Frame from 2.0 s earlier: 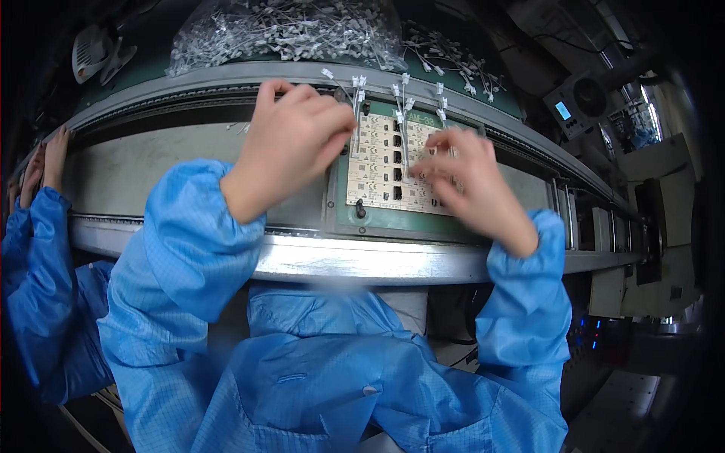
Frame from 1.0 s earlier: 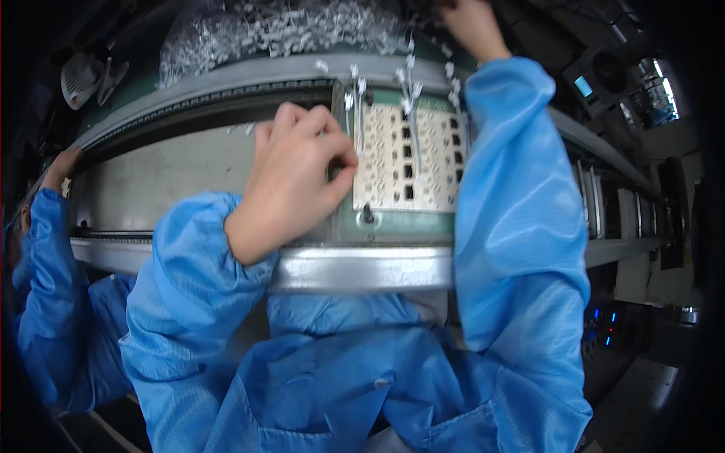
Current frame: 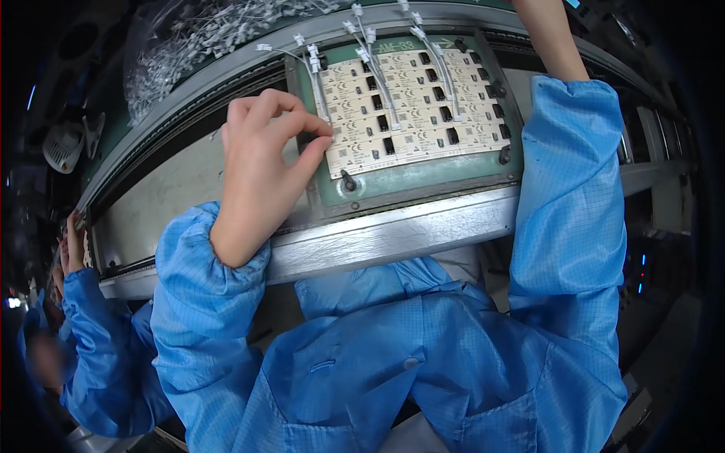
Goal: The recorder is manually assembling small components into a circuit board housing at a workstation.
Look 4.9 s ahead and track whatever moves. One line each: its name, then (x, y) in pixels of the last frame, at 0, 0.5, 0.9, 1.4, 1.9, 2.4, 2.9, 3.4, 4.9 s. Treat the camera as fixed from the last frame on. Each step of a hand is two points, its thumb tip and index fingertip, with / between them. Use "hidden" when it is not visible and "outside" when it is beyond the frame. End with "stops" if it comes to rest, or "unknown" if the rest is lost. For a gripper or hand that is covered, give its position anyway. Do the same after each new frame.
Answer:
gray wire with white connector: hidden (449, 10) outside outside outside (466, 24) (446, 95) (447, 96) (457, 97)
gray wire with white connector: hidden hidden hidden hidden outside (345, 22) (319, 70) (379, 154) (316, 77)
left hand: (321, 143)/(322, 134) (314, 145)/(315, 140) (296, 167)/(322, 146) outside outside (304, 30)/(315, 21) (294, 91)/(312, 75) (314, 129)/(333, 113) (317, 127)/(319, 116)
right hand: outside outside outside (459, 4)/outside outside (485, 54)/(481, 47) (479, 138)/(479, 127) (484, 140)/(480, 129) outside

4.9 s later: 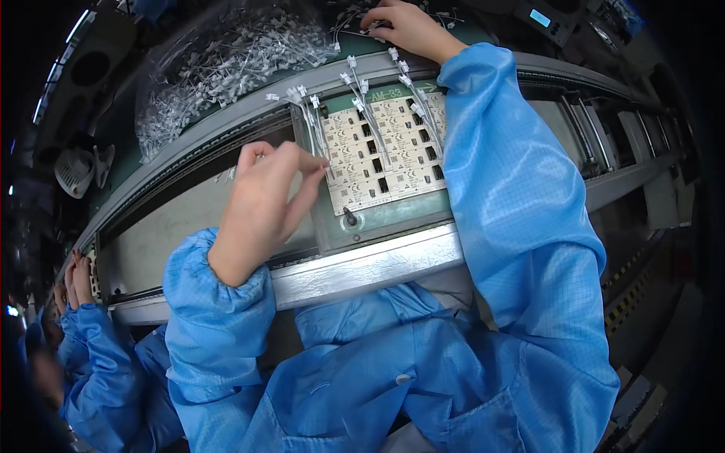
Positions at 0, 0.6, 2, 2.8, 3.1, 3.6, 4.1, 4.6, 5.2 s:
gray wire with white connector: (313, 131) (319, 143) (330, 146) (329, 163) (328, 163) (323, 161) hidden hidden hidden
gray wire with white connector: hidden (398, 27) (451, 46) (441, 112) (436, 116) (392, 139) (397, 141) (396, 149) hidden
left hand: (315, 176)/(317, 166) (317, 187)/(326, 180) (320, 185)/(317, 179) (329, 205)/(330, 201) (331, 205)/(333, 201) (328, 212)/(341, 187) (325, 203)/(345, 172) (379, 84)/(355, 64) (412, 92)/(396, 75)
right hand: (372, 33)/(364, 23) (409, 27)/(408, 21) (464, 23)/(453, 11) (466, 128)/(443, 109) (457, 130)/(437, 117) (419, 175)/(414, 168) (421, 179)/(417, 175) (439, 56)/(392, 43) (412, 53)/(397, 49)

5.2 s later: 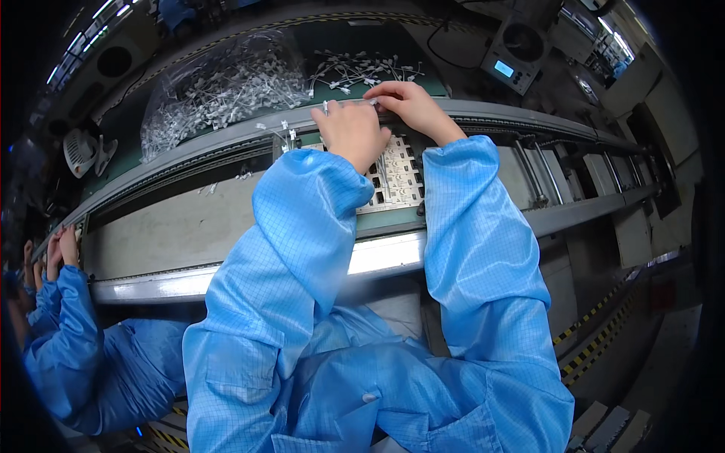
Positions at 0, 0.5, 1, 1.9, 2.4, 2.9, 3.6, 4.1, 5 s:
left hand: (372, 135)/(361, 120) (372, 126)/(363, 115) (368, 117)/(368, 107) (379, 121)/(386, 121) (335, 112)/(315, 112) (365, 102)/(365, 99) (395, 124)/(391, 120) (366, 130)/(376, 128) (366, 123)/(367, 121)
right hand: (376, 101)/(365, 98) (378, 102)/(372, 105) (387, 99)/(383, 97) (409, 123)/(406, 117) (405, 102)/(410, 99) (427, 97)/(430, 98) (439, 96)/(441, 99) (416, 105)/(415, 100) (396, 114)/(392, 108)

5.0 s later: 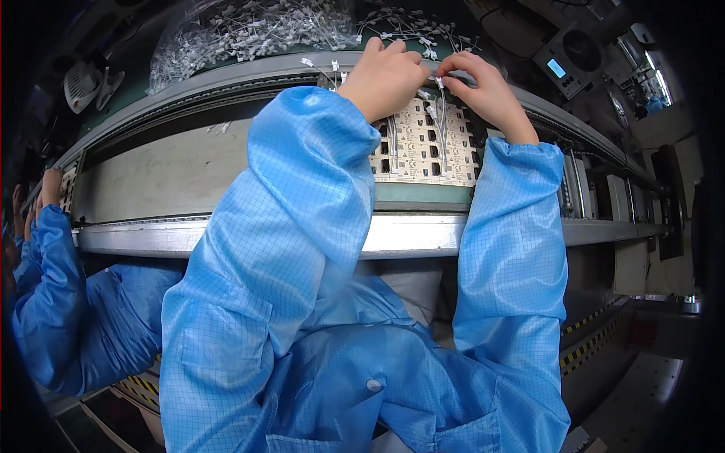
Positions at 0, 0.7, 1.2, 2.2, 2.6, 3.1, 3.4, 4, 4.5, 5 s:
left hand: (412, 82)/(413, 79) (396, 69)/(391, 66) (414, 72)/(413, 70) (338, 61)/(331, 48) (357, 63)/(370, 57) (352, 62)/(359, 49) (368, 72)/(384, 61) (364, 69)/(389, 72) (367, 73)/(383, 69) (397, 88)/(404, 77)
right hand: (447, 81)/(443, 74) (447, 73)/(437, 65) (438, 81)/(433, 75) (423, 73)/(407, 56) (426, 74)/(413, 55) (380, 79)/(353, 69) (387, 90)/(351, 88) (429, 65)/(404, 54) (441, 71)/(421, 68) (435, 72)/(421, 70)

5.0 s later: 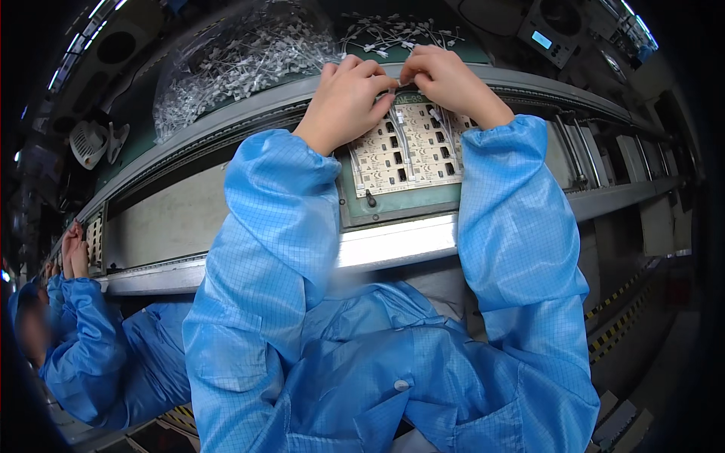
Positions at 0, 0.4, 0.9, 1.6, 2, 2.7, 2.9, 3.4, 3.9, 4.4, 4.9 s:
left hand: (386, 99)/(391, 86) (389, 106)/(394, 96) (388, 107)/(390, 99) (376, 84)/(378, 79) (313, 86)/(317, 77) (339, 106)/(353, 87) (340, 119)/(349, 119) (345, 131)/(354, 132) (346, 134)/(358, 132) (350, 124)/(361, 119) (351, 118)/(359, 116)
right hand: (420, 74)/(407, 75) (417, 81)/(412, 86) (413, 84)/(405, 85) (431, 62)/(421, 62) (456, 56)/(448, 56) (479, 97)/(463, 94) (486, 118)/(465, 113) (498, 143)/(476, 141) (512, 169)/(486, 167) (468, 174)/(436, 173) (455, 137)/(426, 140)

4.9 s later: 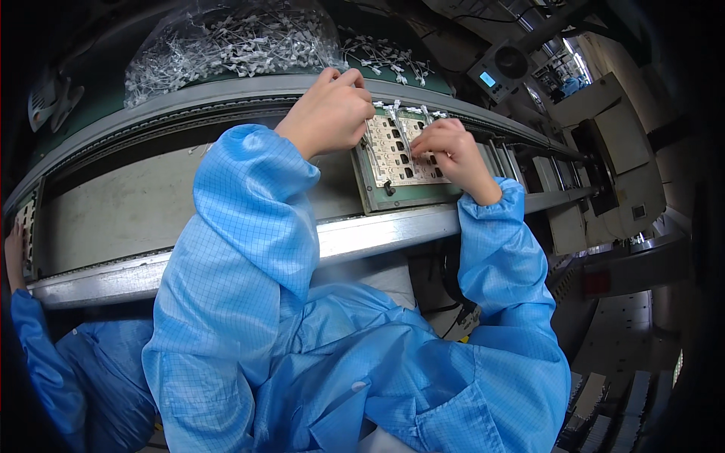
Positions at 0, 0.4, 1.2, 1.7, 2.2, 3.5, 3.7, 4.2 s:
green carrier tray with circuit board: (415, 153) (415, 153) (429, 150) (494, 147) (537, 157) (567, 168) hidden hidden
left hand: (355, 119)/(360, 119) (348, 111)/(355, 109) (341, 89)/(366, 69) (337, 105)/(361, 95) (355, 236)/(395, 212) (340, 257)/(307, 228) (369, 249)/(350, 222) (365, 240)/(369, 221)
right hand: (437, 149)/(414, 148) (408, 160)/(388, 162) (351, 158)/(349, 104) (477, 160)/(500, 132) (527, 168)/(551, 164) (573, 176)/(576, 176) unknown

